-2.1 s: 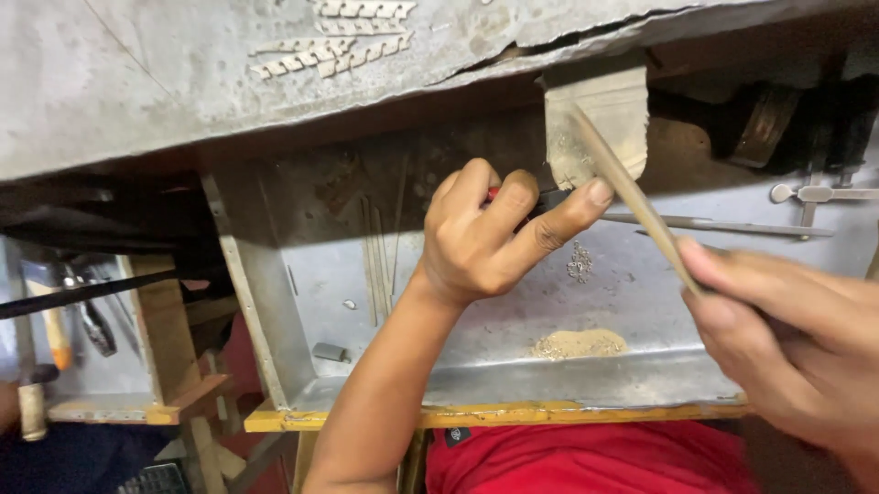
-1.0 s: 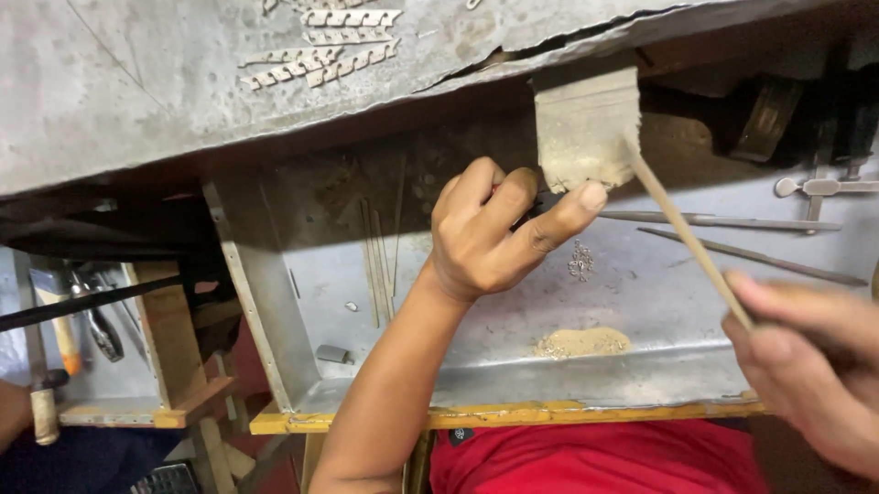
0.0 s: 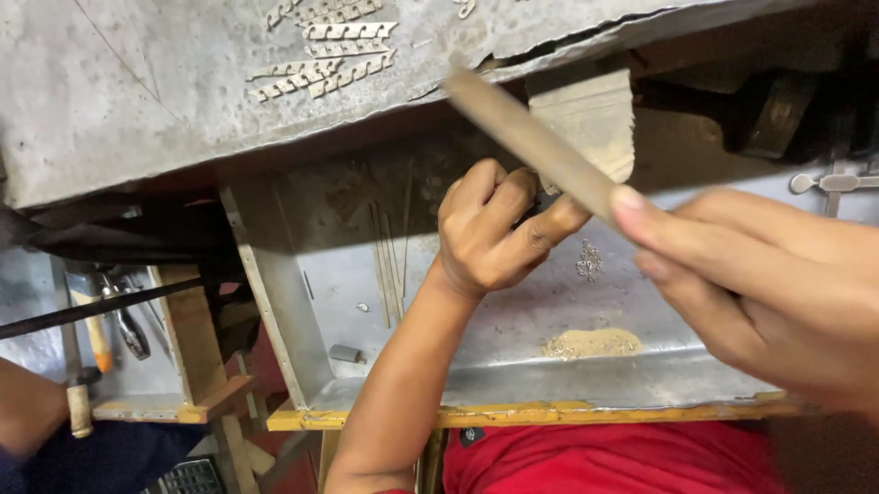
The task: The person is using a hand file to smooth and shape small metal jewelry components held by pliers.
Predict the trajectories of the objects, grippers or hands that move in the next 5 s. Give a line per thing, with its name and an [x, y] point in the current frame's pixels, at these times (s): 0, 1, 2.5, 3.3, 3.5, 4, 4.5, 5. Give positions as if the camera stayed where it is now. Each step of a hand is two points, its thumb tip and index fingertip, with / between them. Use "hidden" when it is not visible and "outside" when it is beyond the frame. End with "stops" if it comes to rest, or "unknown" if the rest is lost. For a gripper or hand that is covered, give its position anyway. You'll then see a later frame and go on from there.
large flat hand file: [556, 158] [678, 265] [559, 160] [595, 152] [837, 206] [800, 138] [778, 133] [691, 282]
red-handled pliers: [536, 204] [530, 210] [534, 209] [540, 208] [545, 230] [558, 282] [533, 252] [540, 218]
small metal jewelry component: hidden hidden hidden hidden [630, 197] [656, 231] [631, 214] hidden
left hand: [561, 195]/[586, 199] [563, 195]/[590, 197] [568, 206]/[584, 199] [557, 204]/[599, 192] [572, 220]/[606, 202] [606, 283]/[626, 235] [571, 244]/[607, 220] [574, 202]/[613, 200]
right hand: [661, 263]/[623, 200] [752, 362]/[725, 300] [656, 270]/[632, 212] [655, 269]/[663, 158] [694, 217]/[706, 175] [665, 231]/[656, 218] [685, 250]/[691, 155] [747, 369]/[726, 307]

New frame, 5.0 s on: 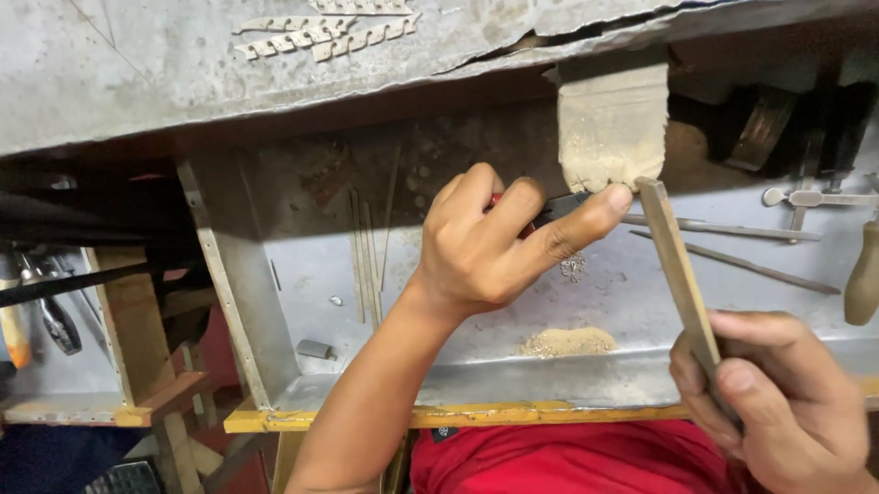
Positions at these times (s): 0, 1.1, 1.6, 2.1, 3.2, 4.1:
large flat hand file: [684, 285] [761, 199] [833, 177] [803, 159] [696, 273] [614, 140]
red-handled pliers: [544, 213] [547, 217] [566, 287] [557, 236] [547, 205] [543, 207]
small metal jewelry component: hidden hidden [664, 236] [649, 208] hidden hidden
left hand: [579, 199]/[622, 199] [555, 211]/[616, 192] [617, 280]/[640, 239] [566, 235]/[623, 218] [572, 185]/[625, 192] [574, 197]/[620, 187]
right hand: [734, 372]/[718, 311] [675, 258]/[696, 161] [681, 236]/[686, 229] [738, 281]/[730, 175] [739, 355]/[724, 290] [676, 248]/[668, 195]

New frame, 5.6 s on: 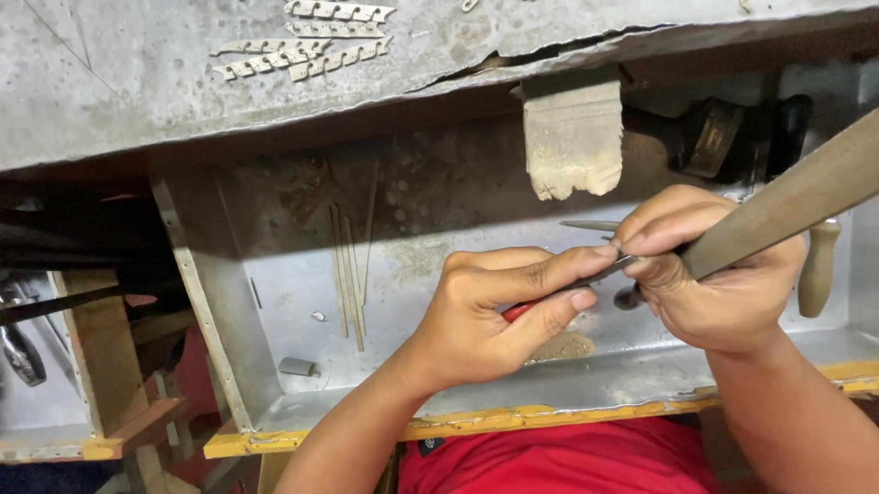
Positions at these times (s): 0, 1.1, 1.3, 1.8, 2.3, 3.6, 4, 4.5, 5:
large flat hand file: [776, 213] [781, 224] [775, 208] [770, 180] [660, 265] [544, 163] [621, 237] [649, 273] [648, 225]
red-handled pliers: [543, 298] [540, 296] [540, 297] [526, 269] [517, 216] stops
small metal jewelry component: [628, 257] [623, 253] [623, 255] [616, 243] [585, 194] hidden hidden hidden hidden
left hand: [589, 296]/[603, 255] [583, 293]/[600, 251] [583, 293]/[602, 255] [566, 266]/[592, 244] [527, 220]/[571, 201] [534, 208]/[568, 198] [531, 210]/[574, 205] [537, 206]/[572, 206] [541, 206]/[570, 203]
right hand: [629, 261]/[637, 248] [628, 260]/[633, 248] [631, 259]/[637, 248] [643, 262]/[658, 194] [697, 364]/[690, 294] [638, 260]/[629, 203] [672, 323]/[659, 271] [703, 366]/[686, 305] [703, 333]/[680, 268]

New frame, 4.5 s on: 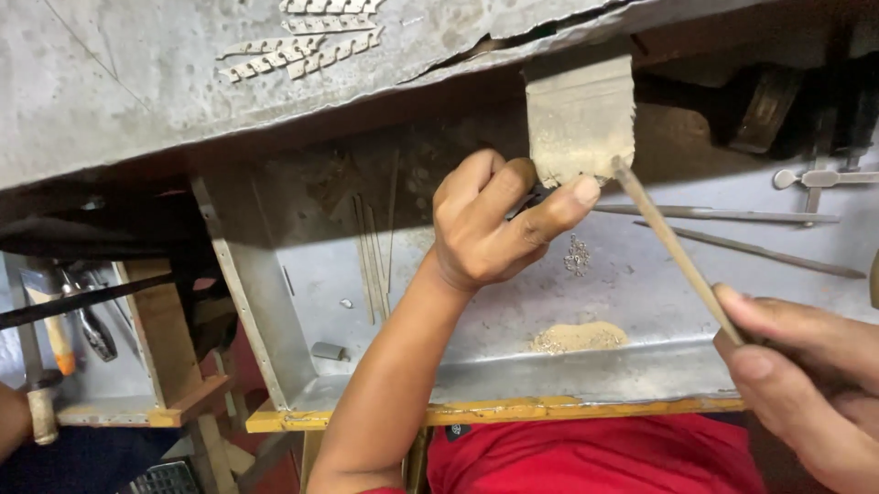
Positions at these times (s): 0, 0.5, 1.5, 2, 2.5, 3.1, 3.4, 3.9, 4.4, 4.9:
large flat hand file: [683, 261] [680, 209] [572, 154] [642, 225] [663, 285] [670, 269] [559, 147] [647, 208] [819, 189] [802, 142]
red-handled pliers: [529, 202] [530, 197] [541, 198] [532, 199] [537, 202] [534, 202] [535, 198] [537, 198] [569, 224] [547, 284]
small metal jewelry component: hidden hidden hidden hidden hidden hidden hidden hidden [640, 214] [643, 236]
left hand: [555, 191]/[590, 190] [559, 191]/[588, 187] [551, 200]/[586, 194] [559, 199]/[591, 188] [548, 198]/[591, 194] [563, 197]/[594, 192] [554, 203]/[583, 196] [577, 194]/[606, 190] [581, 234]/[610, 218] [600, 280]/[620, 238]
right hand: [742, 362]/[724, 296] [741, 327]/[716, 255] [652, 266]/[641, 213] [693, 320]/[679, 269] [716, 385]/[701, 316] [727, 379]/[711, 307] [640, 258]/[630, 202] [706, 315]/[697, 255] [668, 223]/[660, 191] [655, 241]/[658, 227]

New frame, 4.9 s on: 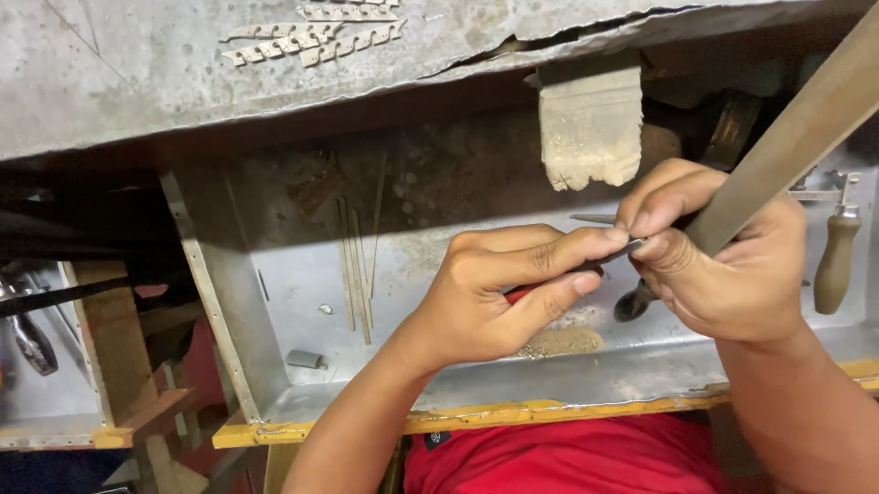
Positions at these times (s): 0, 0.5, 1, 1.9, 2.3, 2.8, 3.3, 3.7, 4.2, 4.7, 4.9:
large flat hand file: [776, 154] [694, 169] [650, 240] [594, 143] [798, 187] [794, 196] [692, 267] [617, 172] [671, 250] [693, 252] [651, 210]
red-handled pliers: [543, 284] [526, 223] [530, 206] [529, 206] [554, 283] [560, 267] [530, 206] stops
small metal jewelry component: [633, 239] [608, 187] hidden hidden [637, 235] [636, 237] [605, 183] hidden hidden hidden hidden
left hand: [593, 280]/[614, 239] [525, 220]/[593, 202] [578, 194]/[605, 196] [542, 198]/[598, 189] [587, 266]/[619, 238] [570, 262]/[620, 240] [566, 193]/[601, 198] [575, 194]/[605, 201] [587, 193]/[609, 197] [582, 190]/[608, 199] [570, 192]/[608, 198]
right hand: [643, 243]/[645, 230] [705, 274]/[718, 171] [701, 337]/[685, 270] [639, 251]/[662, 146] [644, 235]/[647, 221] [636, 239]/[653, 222] [735, 354]/[718, 284] [673, 277]/[663, 219] [724, 346]/[701, 275] [755, 348]/[737, 279] [700, 304]/[684, 241]

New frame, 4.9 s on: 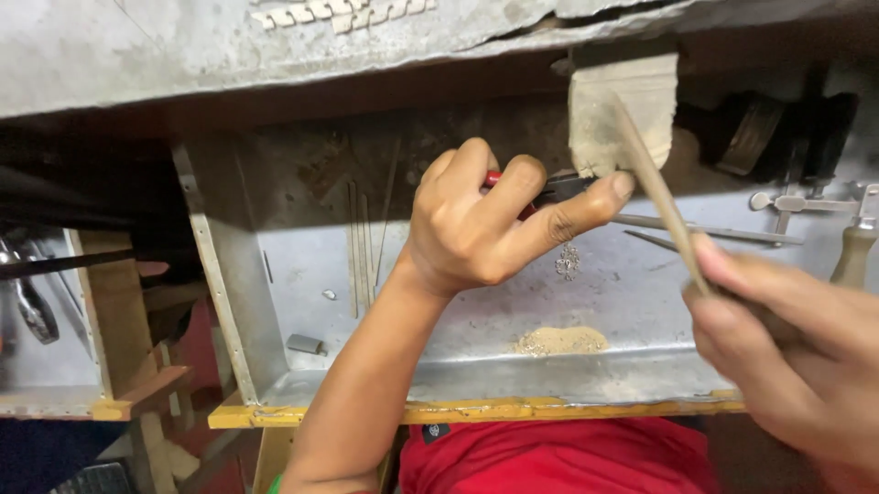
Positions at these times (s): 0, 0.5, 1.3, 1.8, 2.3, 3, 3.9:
large flat hand file: [666, 206] [697, 264] [657, 212] [814, 149] [809, 212] outside hidden
red-handled pliers: [547, 189] [547, 192] [556, 193] [574, 222] [574, 280] [547, 237] [455, 177]
small metal jewelry component: hidden hidden hidden [627, 176] [677, 234] hidden hidden
left hand: [587, 182]/[627, 188] [594, 183]/[625, 190] [578, 191]/[623, 191] [599, 226]/[603, 178] [628, 264]/[649, 226] [548, 237]/[573, 181] [472, 170]/[458, 218]
right hand: [711, 302]/[698, 238] [743, 359]/[723, 282] [687, 310]/[688, 250] [715, 222]/[704, 178] [681, 244]/[685, 212] outside [649, 206]/[667, 190]

